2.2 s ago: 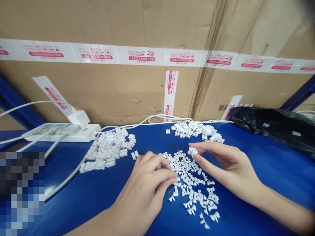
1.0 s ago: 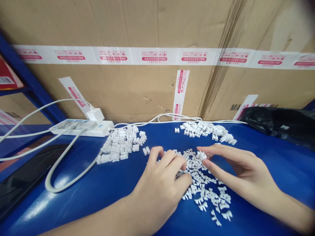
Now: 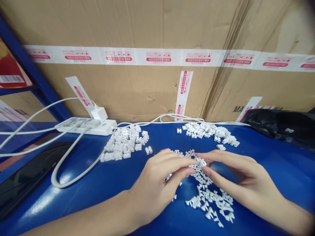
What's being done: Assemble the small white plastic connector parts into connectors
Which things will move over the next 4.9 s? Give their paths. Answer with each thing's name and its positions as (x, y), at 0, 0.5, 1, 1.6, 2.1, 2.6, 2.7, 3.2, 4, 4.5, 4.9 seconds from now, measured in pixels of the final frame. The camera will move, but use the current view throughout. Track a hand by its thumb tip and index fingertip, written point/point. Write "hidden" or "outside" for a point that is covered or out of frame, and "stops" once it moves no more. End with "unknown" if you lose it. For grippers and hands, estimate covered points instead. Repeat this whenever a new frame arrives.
white plastic connector block: (201, 163) (201, 162) (200, 165) (198, 169) (197, 168) (197, 168) (197, 168) (196, 169) (197, 170) (199, 177) (175, 146)
left hand: (190, 169)/(200, 167) (201, 185)/(204, 183) (193, 170)/(201, 170) (195, 174)/(201, 175) (191, 168)/(199, 170) (192, 171)/(203, 172) (192, 170)/(204, 172) (191, 170)/(202, 174) (195, 173)/(196, 172) (205, 187)/(200, 179) (177, 146)/(173, 149)
right hand: (205, 169)/(198, 159) (204, 168)/(197, 160) (205, 172)/(198, 162) (203, 177)/(194, 167) (203, 176)/(194, 162) (202, 176)/(194, 164) (203, 177)/(194, 164) (201, 175)/(194, 165) (203, 180)/(192, 167) (209, 189)/(198, 169) (210, 163)/(204, 151)

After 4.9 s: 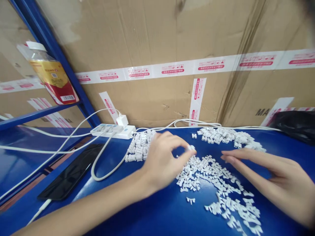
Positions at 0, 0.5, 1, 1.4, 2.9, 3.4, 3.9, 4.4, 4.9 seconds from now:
white plastic connector block: (241, 153) (242, 153) (243, 153) (240, 153) (229, 155) (225, 161) (219, 169) (218, 167) (218, 174)
left hand: (194, 150)/(190, 153) (154, 133)/(147, 139) (193, 177)/(185, 171) (165, 159)/(170, 153) (197, 173)/(197, 172) (205, 181)/(206, 182) (200, 173)/(201, 172) (200, 173)/(197, 179) (203, 169)/(203, 175)
right hand: (230, 168)/(223, 156) (232, 147)/(231, 146) (240, 152)/(238, 152) (238, 156)/(236, 154) (230, 157)/(220, 150) (229, 164)/(215, 151) (225, 174)/(219, 171) (225, 172)/(220, 170) (232, 183)/(219, 178)

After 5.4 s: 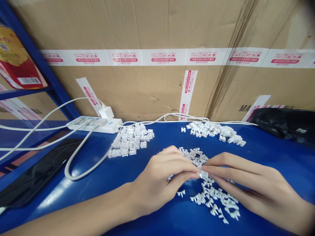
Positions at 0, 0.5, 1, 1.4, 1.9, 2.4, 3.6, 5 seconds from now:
white plastic connector block: (203, 174) (202, 172) (203, 172) (202, 173) (202, 176) (198, 176) (192, 161) (199, 169)
small white plastic lever: hidden hidden hidden hidden hidden hidden (211, 171) (204, 175)
left hand: (198, 175)/(202, 176) (200, 179)/(205, 180) (199, 177)/(203, 177) (198, 172)/(205, 176) (199, 175)/(203, 177) (199, 181)/(207, 166) (196, 170)/(187, 165) (198, 180)/(196, 174)
right hand: (220, 180)/(206, 175) (219, 178)/(203, 171) (212, 178)/(201, 171) (218, 181)/(203, 171) (217, 183)/(200, 172) (221, 192)/(202, 180) (215, 182)/(212, 180) (202, 177)/(205, 180)

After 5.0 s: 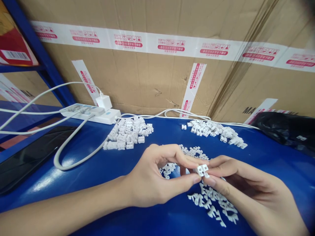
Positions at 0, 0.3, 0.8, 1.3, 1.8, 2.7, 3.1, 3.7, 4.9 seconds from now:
white plastic connector block: (202, 170) (204, 173) (206, 161) (155, 132) stops
white plastic connector block: (184, 127) (184, 127) (184, 127) (184, 127) (188, 125) (219, 162) (219, 163) (214, 177) (208, 178)
small white plastic lever: hidden hidden hidden hidden hidden hidden (198, 187) (199, 171) (204, 175)
left hand: (201, 181)/(199, 174) (202, 184)/(201, 179) (200, 170)/(195, 154) outside/(202, 204) (210, 212)/(199, 202) (210, 207)/(194, 183) (197, 187)/(187, 193) (195, 172)/(204, 171) (200, 177)/(214, 177)
right hand: (205, 178)/(207, 182) (206, 181)/(207, 176) (211, 169)/(207, 160) (177, 124)/(179, 122) (187, 134)/(188, 131) (217, 170)/(209, 155) (217, 173)/(210, 154) (220, 185)/(212, 168) (212, 187)/(204, 169)

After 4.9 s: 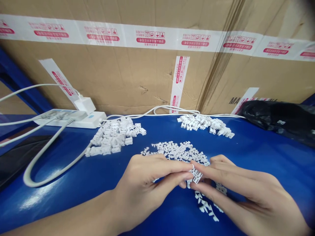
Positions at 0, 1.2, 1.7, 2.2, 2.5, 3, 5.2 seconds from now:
white plastic connector block: (195, 174) (197, 180) (183, 156) (184, 155) (186, 159) (186, 161) (195, 182)
small white plastic lever: hidden hidden hidden (201, 201) (203, 201) (206, 171) hidden
left hand: (187, 174)/(200, 172) (193, 174)/(195, 171) (188, 162)/(182, 160) (187, 162)/(190, 149) (189, 166)/(191, 157) (189, 167)/(191, 160) (205, 199)/(187, 195)
right hand: (199, 182)/(189, 166) (201, 186)/(187, 167) (213, 229)/(198, 208) (208, 205)/(200, 207) (211, 198)/(202, 203) (216, 183)/(211, 173) unknown

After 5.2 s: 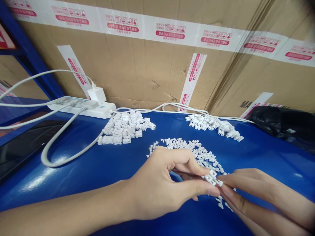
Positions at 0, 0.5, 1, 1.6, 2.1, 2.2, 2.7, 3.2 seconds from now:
white plastic connector block: (211, 177) (210, 173) (189, 143) hidden hidden hidden hidden hidden
white plastic connector block: hidden hidden hidden (228, 131) (222, 132) (222, 134) (226, 136) (225, 143)
left hand: (221, 194)/(203, 189) (219, 188)/(199, 187) (193, 144)/(186, 142) (167, 129)/(161, 132) (163, 170)/(163, 168) (163, 169)/(159, 171) (179, 156)/(174, 168) (186, 156)/(189, 158)

